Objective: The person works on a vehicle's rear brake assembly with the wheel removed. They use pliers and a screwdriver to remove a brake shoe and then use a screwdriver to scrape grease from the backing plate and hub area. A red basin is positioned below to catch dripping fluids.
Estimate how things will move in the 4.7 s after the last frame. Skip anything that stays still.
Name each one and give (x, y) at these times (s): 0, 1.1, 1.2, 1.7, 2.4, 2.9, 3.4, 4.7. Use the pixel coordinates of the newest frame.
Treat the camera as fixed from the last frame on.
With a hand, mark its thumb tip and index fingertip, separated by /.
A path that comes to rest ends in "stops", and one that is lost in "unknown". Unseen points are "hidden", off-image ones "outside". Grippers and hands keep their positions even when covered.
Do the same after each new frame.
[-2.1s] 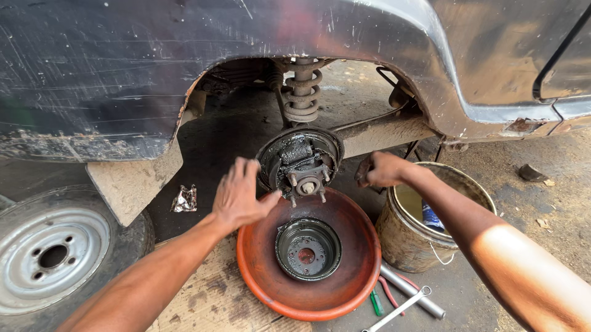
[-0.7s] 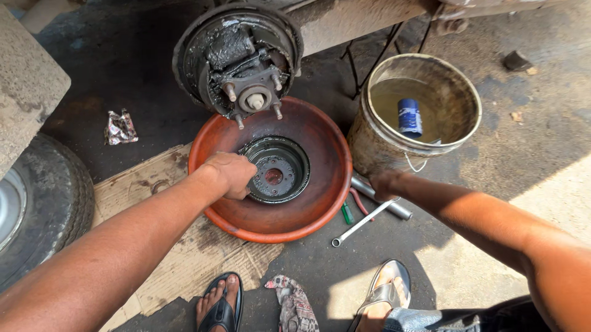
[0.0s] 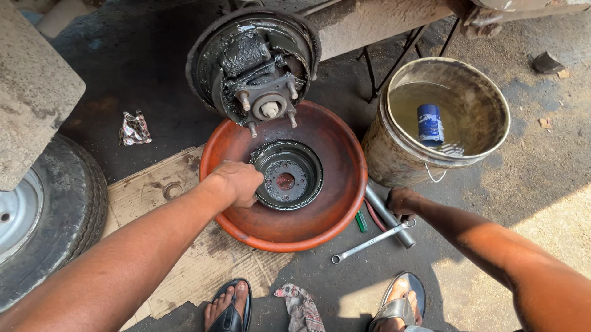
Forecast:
red-handled pliers: (375, 214) (389, 149) (385, 138) (333, 151) (333, 131) (329, 134) (325, 109) (325, 132)
left hand: (250, 198)/(247, 192) (230, 169)/(227, 160) (220, 168)/(215, 151) (201, 159)/(195, 145) (194, 159)/(189, 148) (192, 161)/(187, 156) (192, 162)/(185, 155) (194, 167)/(189, 156)
right hand: (390, 205)/(394, 209) (398, 133)/(411, 159) (406, 117)/(397, 137) (341, 150)/(326, 140) (335, 122)/(323, 131) (331, 117)/(322, 126) (324, 112)/(341, 117) (326, 119)/(322, 128)

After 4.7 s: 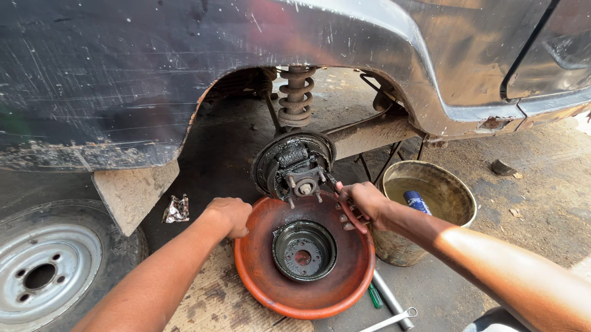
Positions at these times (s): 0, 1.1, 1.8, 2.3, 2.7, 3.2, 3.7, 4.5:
red-handled pliers: (344, 201) (351, 190) (355, 169) (349, 186) (370, 189) (361, 229) (356, 232) (355, 243)
left hand: (243, 231)/(237, 224) (237, 230)/(234, 225) (237, 231)/(235, 227) (238, 232)/(233, 230) (240, 230)/(238, 225) (246, 234)/(239, 227) (250, 245)/(245, 236) (255, 249)/(252, 239)
right hand: (342, 195)/(339, 202) (366, 205)/(356, 187) (371, 180)/(367, 168) (361, 189)/(352, 180) (375, 198)/(380, 194) (359, 233)/(361, 231) (366, 243)/(355, 233) (389, 248)/(382, 238)

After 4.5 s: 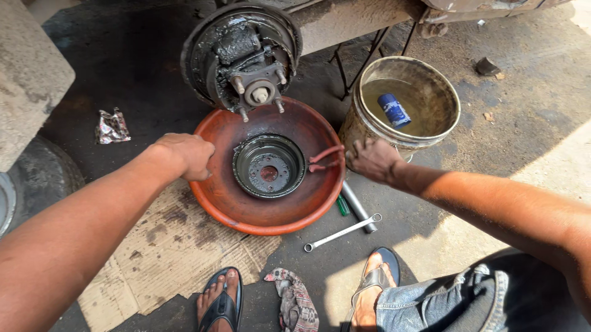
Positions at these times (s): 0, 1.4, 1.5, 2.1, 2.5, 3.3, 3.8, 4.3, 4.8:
green-handled screwdriver: (342, 206) (374, 162) (355, 147) (284, 134) (287, 130) (263, 139) (228, 177) (289, 138) (271, 134)
left hand: (203, 174)/(199, 163) (199, 167)/(193, 153) (200, 163)/(194, 149) (218, 125)/(194, 104) (226, 121)/(205, 97) (230, 113)/(220, 108) (226, 110)/(215, 110) (225, 108)/(202, 94) (224, 107)/(220, 107)
right hand: (360, 164)/(353, 153) (401, 182)/(389, 175) (382, 173)/(374, 162) (299, 150)/(299, 139) (300, 146)/(300, 134) (267, 158)/(275, 148) (241, 202)/(236, 190) (293, 162)/(295, 141) (267, 152)/(275, 132)

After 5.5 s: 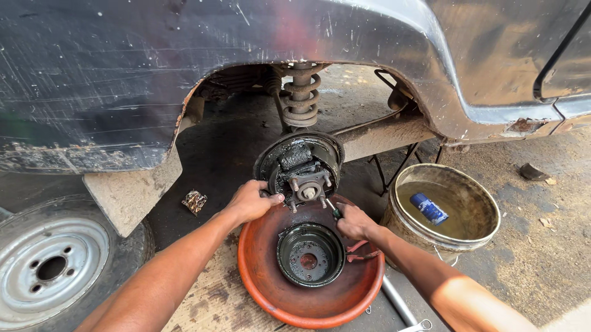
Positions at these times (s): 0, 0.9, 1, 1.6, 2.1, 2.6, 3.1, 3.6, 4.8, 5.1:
green-handled screwdriver: (334, 210) (360, 184) (361, 181) (353, 180) (325, 184) (307, 178) (335, 191) (312, 211) (337, 226) (363, 184)
left hand: (282, 198)/(277, 197) (281, 187)/(271, 185) (281, 187)/(269, 183) (280, 188)/(268, 181) (277, 188)/(268, 184) (279, 189)/(270, 185) (279, 191)/(267, 186) (278, 192)/(253, 170) (280, 189)/(276, 184) (281, 189)/(274, 185)
right hand: (344, 220)/(338, 215) (368, 187)/(369, 188) (371, 181)/(368, 182) (358, 171)/(345, 176) (335, 184)/(322, 181) (302, 179)/(301, 180) (337, 194)/(341, 195) (308, 215)/(317, 210) (343, 237)/(346, 226) (342, 200)/(351, 185)

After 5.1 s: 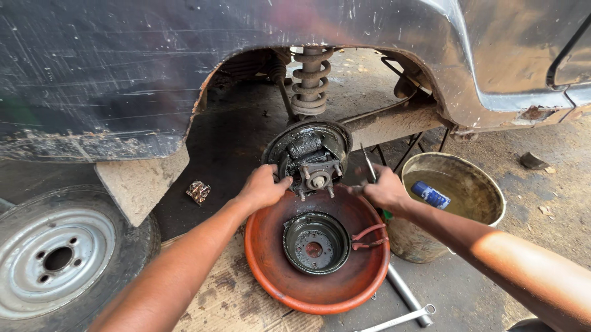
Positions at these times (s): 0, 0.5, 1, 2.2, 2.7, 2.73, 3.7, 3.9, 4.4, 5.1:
green-handled screwdriver: (372, 173) (351, 161) (347, 156) (345, 158) (342, 160) (341, 160) (342, 160) (342, 159) (334, 169) (349, 169)
left hand: (291, 179)/(283, 175) (293, 183)/(278, 181) (295, 185)/(279, 183) (296, 186)/(278, 188) (295, 183)/(280, 181) (295, 184)/(281, 182) (292, 183)/(282, 181) (292, 184)/(279, 183) (291, 187)/(278, 187) (294, 176)/(274, 158)
right hand: (351, 190)/(360, 175) (348, 174)/(348, 162) (343, 172)/(348, 152) (344, 176)/(352, 158) (340, 182)/(358, 160) (340, 182)/(358, 160) (350, 177)/(354, 155) (349, 178)/(354, 145) (349, 177)/(348, 154) (345, 183)/(353, 145)

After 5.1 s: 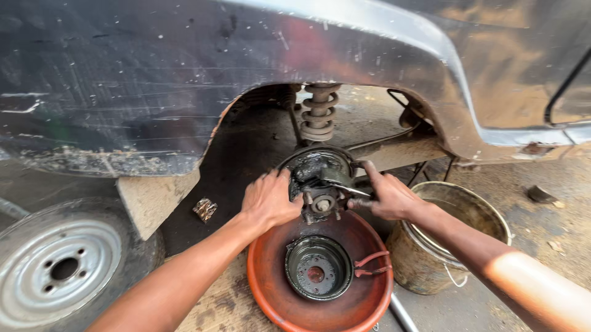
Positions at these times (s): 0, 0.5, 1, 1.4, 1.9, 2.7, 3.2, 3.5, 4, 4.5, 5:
green-handled screwdriver: (355, 192) (354, 189) (347, 193) (350, 193) (353, 193) (342, 185) (368, 181) (382, 212) (380, 211) (401, 182) (436, 215)
greasy curved brake shoe: (345, 182) (352, 186) (351, 184) (351, 184) (349, 183) (343, 181) (363, 192) (374, 218) (369, 217) (394, 193) (377, 213)
left hand: (301, 195)/(283, 177) (329, 185)/(323, 169) (326, 178)/(325, 163) (332, 180)/(325, 165) (330, 178)/(323, 165) (316, 181)/(308, 166) (325, 192)/(314, 182) (292, 183)/(274, 170) (289, 209)/(269, 197) (298, 202)/(276, 186) (297, 202)/(280, 183)
right hand: (350, 206)/(360, 168) (353, 196)/(357, 179) (351, 202)/(364, 185) (353, 202)/(363, 182) (357, 206)/(364, 187) (355, 194)/(346, 173) (366, 190)/(365, 181) (375, 221)/(380, 211) (370, 219)/(377, 217) (387, 189)/(411, 203) (389, 224)/(399, 222)

